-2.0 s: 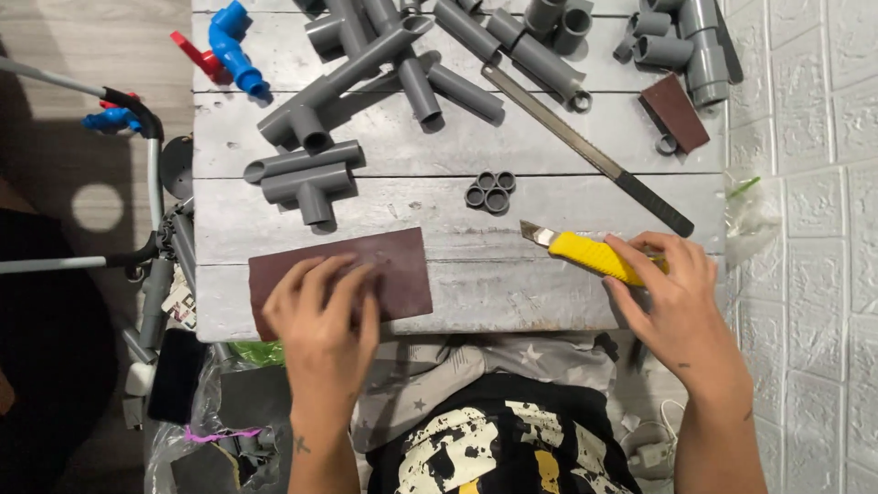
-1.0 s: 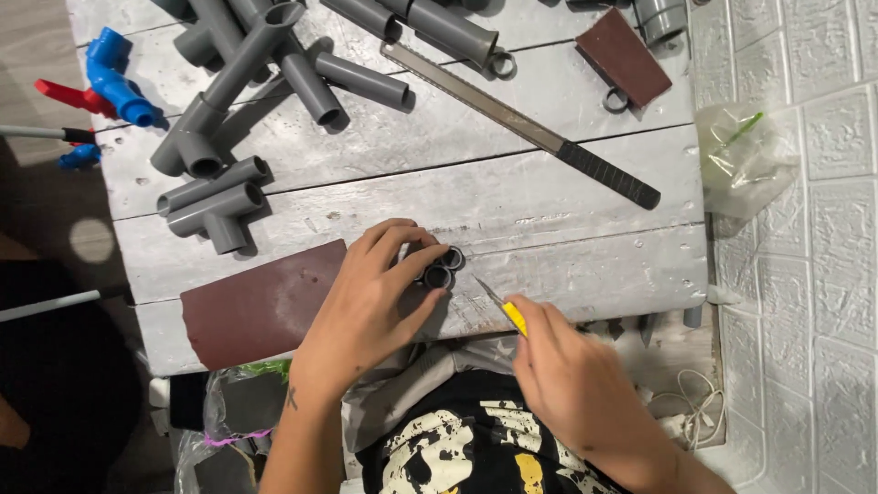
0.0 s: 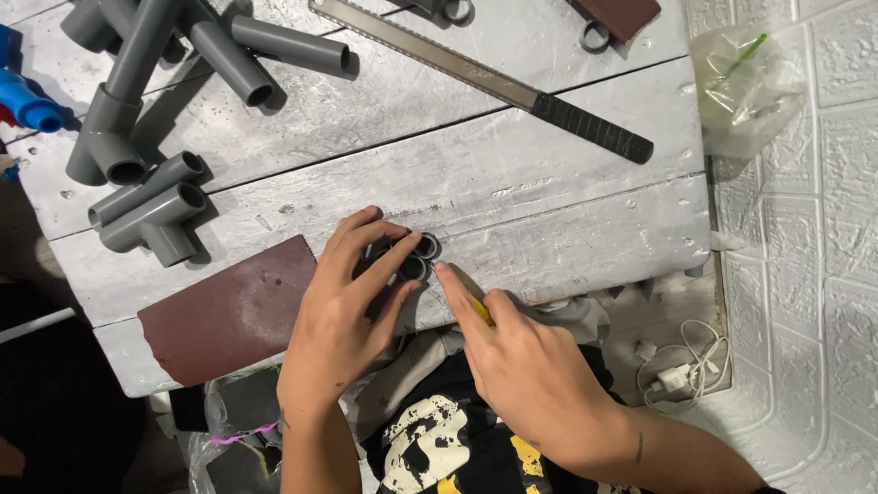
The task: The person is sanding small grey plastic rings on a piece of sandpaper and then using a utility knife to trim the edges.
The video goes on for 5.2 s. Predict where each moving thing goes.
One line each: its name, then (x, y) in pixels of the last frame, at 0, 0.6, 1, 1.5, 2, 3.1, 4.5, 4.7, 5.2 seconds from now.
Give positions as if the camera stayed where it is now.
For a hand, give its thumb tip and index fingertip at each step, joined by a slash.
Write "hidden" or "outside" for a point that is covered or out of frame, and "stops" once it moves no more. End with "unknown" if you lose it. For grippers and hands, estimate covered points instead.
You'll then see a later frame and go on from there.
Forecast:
yellow utility knife: (480, 309) (485, 306) (488, 312) (513, 314) (535, 234) (524, 247) (534, 370) (531, 396) (506, 409)
cluster of grey plastic rings with tan backing: (410, 257) (416, 251) (413, 251) (412, 256) (424, 282) (426, 361) (394, 375) (393, 391) (377, 380)
left hand: (418, 290)/(421, 239) (426, 280)/(427, 232) (428, 278)/(425, 233) (435, 279)/(417, 235) (433, 317)/(426, 257) (430, 372)/(453, 338) (386, 397)/(385, 399) (405, 412)/(390, 419) (407, 398)/(388, 407)
right hand: (479, 339)/(447, 262) (483, 331)/(458, 251) (498, 348)/(461, 260) (505, 346)/(482, 258) (539, 265)/(478, 202) (453, 365)/(447, 343) (471, 372)/(468, 356) (454, 392)/(459, 368) (494, 443)/(455, 361)

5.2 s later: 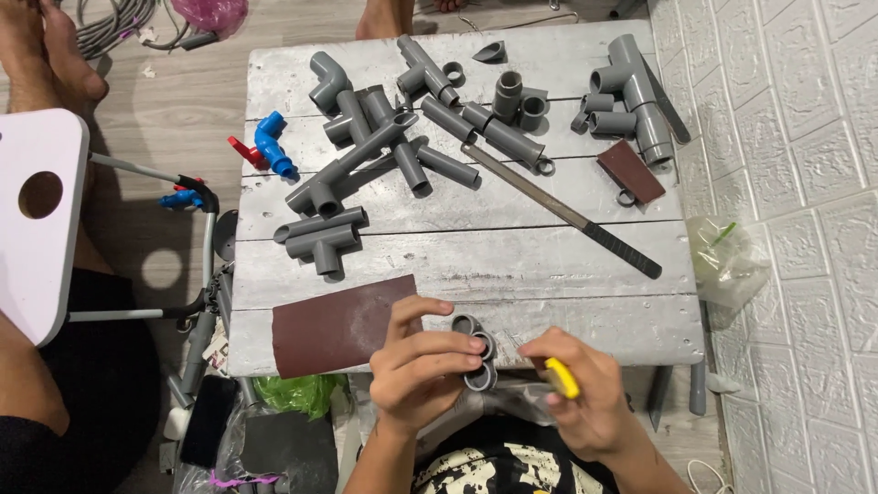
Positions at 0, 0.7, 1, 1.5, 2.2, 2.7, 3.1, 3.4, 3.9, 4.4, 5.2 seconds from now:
yellow utility knife: (560, 376) (547, 386) (556, 349) (574, 364) (579, 358) (574, 361) (574, 360) (566, 354) (550, 341) (547, 341) (541, 346)
cluster of grey plastic rings with tan backing: (473, 351) (475, 348) (480, 351) (493, 353) (495, 362) (495, 350) (494, 345) (489, 337) (479, 321) (473, 320) (485, 322)
left hand: (490, 369)/(481, 366) (485, 360)/(477, 333) (492, 360)/(488, 314) (502, 365)/(505, 317) (498, 369)/(499, 324) (503, 369)/(504, 321) (502, 366)/(506, 323) (492, 369)/(505, 310) (509, 367)/(493, 295) (508, 364)/(488, 297) (507, 371)/(499, 299)
right hand: (552, 394)/(520, 358) (530, 367)/(516, 365) (528, 370)/(512, 337) (522, 391)/(521, 351) (524, 379)/(523, 344) (522, 384)/(521, 344) (521, 382)/(520, 341) (518, 370)/(517, 324) (512, 356)/(503, 310) (510, 357)/(496, 312) (510, 360)/(516, 287)

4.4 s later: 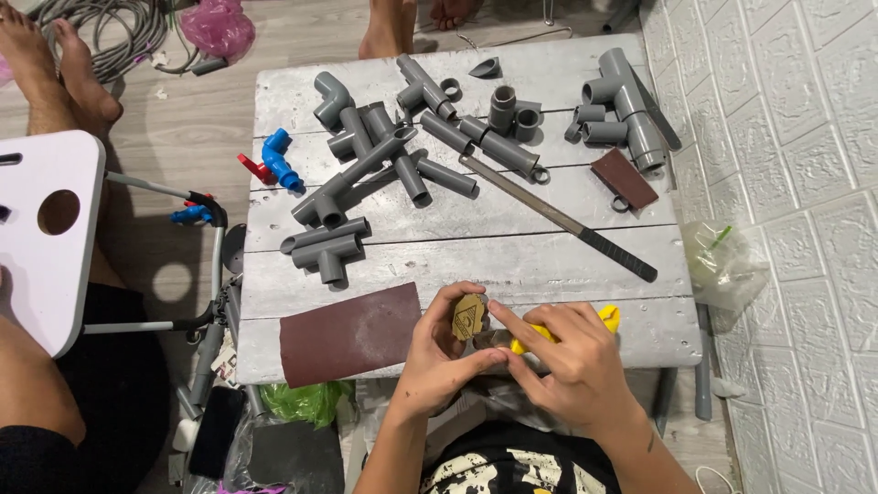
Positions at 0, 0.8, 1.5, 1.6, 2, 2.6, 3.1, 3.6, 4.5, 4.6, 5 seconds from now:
yellow utility knife: (540, 335) (534, 340) (536, 344) (537, 343) (541, 337) (556, 332) (544, 328) (660, 375) (600, 351) (643, 376) (717, 419)
cluster of grey plastic rings with tan backing: (469, 317) (481, 319) (480, 326) (477, 325) (470, 324) (456, 313) (480, 315) (454, 321) (454, 324) (447, 327) (461, 343)
left hand: (504, 360)/(483, 295) (503, 367)/(494, 297) (505, 371)/(495, 309) (505, 369)/(493, 309) (508, 360)/(485, 308) (491, 344)/(472, 290) (485, 338)/(485, 287) (475, 346)/(472, 288) (470, 347)/(466, 292) (460, 353)/(469, 306) (458, 342)/(478, 347)
right hand: (505, 353)/(491, 308) (505, 356)/(509, 284) (506, 359)/(510, 290) (506, 356)/(512, 290) (508, 347)/(520, 286) (524, 344)/(531, 295) (503, 324)/(504, 317) (627, 376)/(634, 344) (574, 363)/(573, 339) (619, 388)/(638, 388) (679, 424)/(690, 405)

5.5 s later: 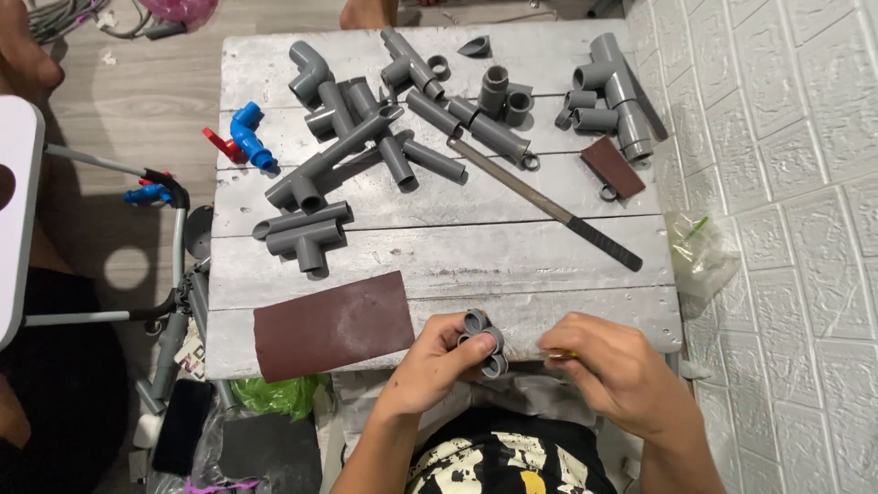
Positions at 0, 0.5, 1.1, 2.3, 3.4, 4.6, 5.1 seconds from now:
yellow utility knife: (564, 354) (517, 355) (504, 362) (509, 364) (514, 362) (533, 338) (515, 360)
cluster of grey plastic rings with tan backing: (481, 343) (480, 349) (477, 353) (471, 346) (462, 329) (458, 335) (465, 334)
left hand: (491, 343)/(489, 356) (485, 343)/(482, 359) (483, 340)/(482, 364) (474, 334)/(467, 360) (452, 312)/(462, 341) (458, 315)/(474, 341) (455, 320)/(468, 333)
right hand: (549, 372)/(542, 352) (504, 366)/(501, 352) (500, 373)/(497, 374) (506, 371)/(499, 362) (470, 365)/(474, 304) (494, 339)/(505, 281) (466, 370)/(480, 300)

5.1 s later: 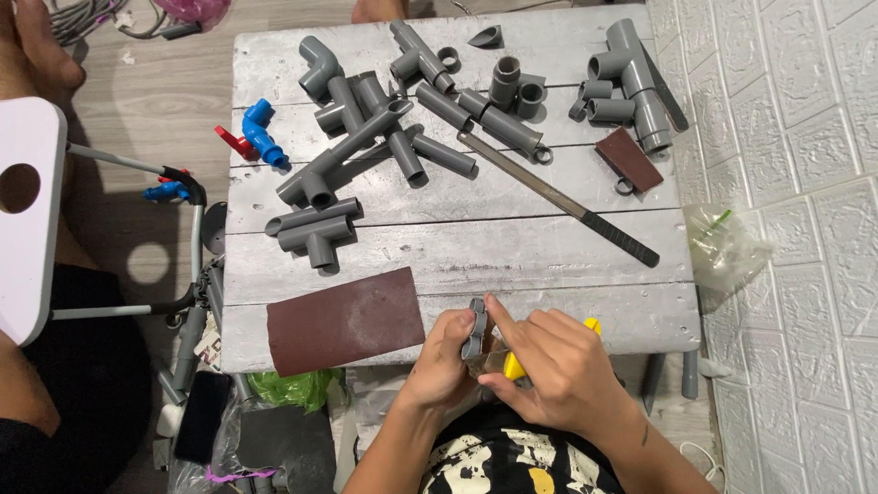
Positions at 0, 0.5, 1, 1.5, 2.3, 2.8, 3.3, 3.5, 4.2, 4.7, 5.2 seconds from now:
yellow utility knife: (525, 361) (522, 355) (552, 357) (552, 347) (552, 352) (544, 360) (638, 382) (687, 403) (542, 400) (559, 346) (583, 331)
cluster of grey plastic rings with tan backing: (476, 331) (474, 333) (475, 332) (484, 342) (490, 358) (492, 351) (452, 322) (459, 317) (490, 343) (502, 320) (494, 317)
left hand: (466, 317)/(479, 330) (473, 322)/(490, 343) (480, 326)/(476, 349) (493, 337)/(486, 360) (507, 362)/(487, 373) (495, 344)/(489, 365) (441, 299)/(455, 342) (457, 293)/(457, 345) (491, 300)/(511, 364) (514, 338)/(515, 291) (505, 327)/(514, 285)
right hand: (476, 371)/(490, 299) (483, 362)/(493, 301) (503, 365)/(503, 342) (510, 362)/(513, 365) (522, 368)/(517, 364) (519, 365)/(507, 360) (601, 394)/(596, 378) (669, 423)/(674, 410) (511, 357)/(488, 328) (527, 312)/(525, 301) (549, 312)/(546, 300)

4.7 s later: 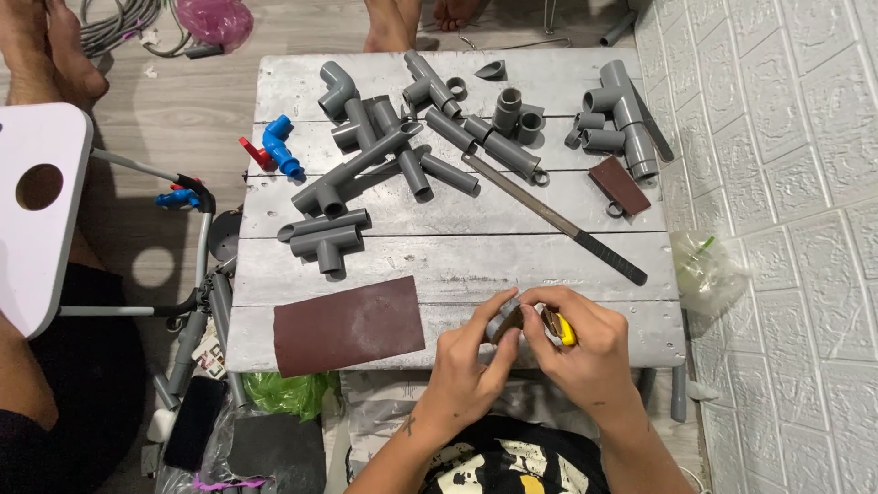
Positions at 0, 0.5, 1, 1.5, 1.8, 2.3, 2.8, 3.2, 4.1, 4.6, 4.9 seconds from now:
yellow utility knife: (561, 327) (581, 319) (706, 418) (613, 338) (575, 291) (581, 300) stops
cluster of grey plastic rings with tan backing: (503, 321) (496, 319) (447, 285) (485, 289) (485, 289) (481, 294) (479, 291) (482, 289) (478, 297) (478, 315) (483, 316)
left hand: (515, 339)/(516, 295) (507, 327)/(515, 290) (452, 298)/(469, 258) (503, 313)/(469, 245) (481, 312)/(469, 265) (438, 303)/(432, 307) (472, 316)/(471, 299) (477, 316)/(478, 290) (473, 318)/(473, 310) (480, 330)/(473, 328) (479, 329)/(474, 328)
right hand: (527, 314)/(526, 303) (547, 316)/(545, 305) (702, 434)/(700, 413) (594, 347)/(595, 291) (549, 306)/(557, 255) (482, 312)/(480, 274) (483, 323)/(487, 278) (489, 317)/(485, 282) (481, 333)/(485, 286) (488, 356)/(481, 303) (495, 357)/(482, 304)

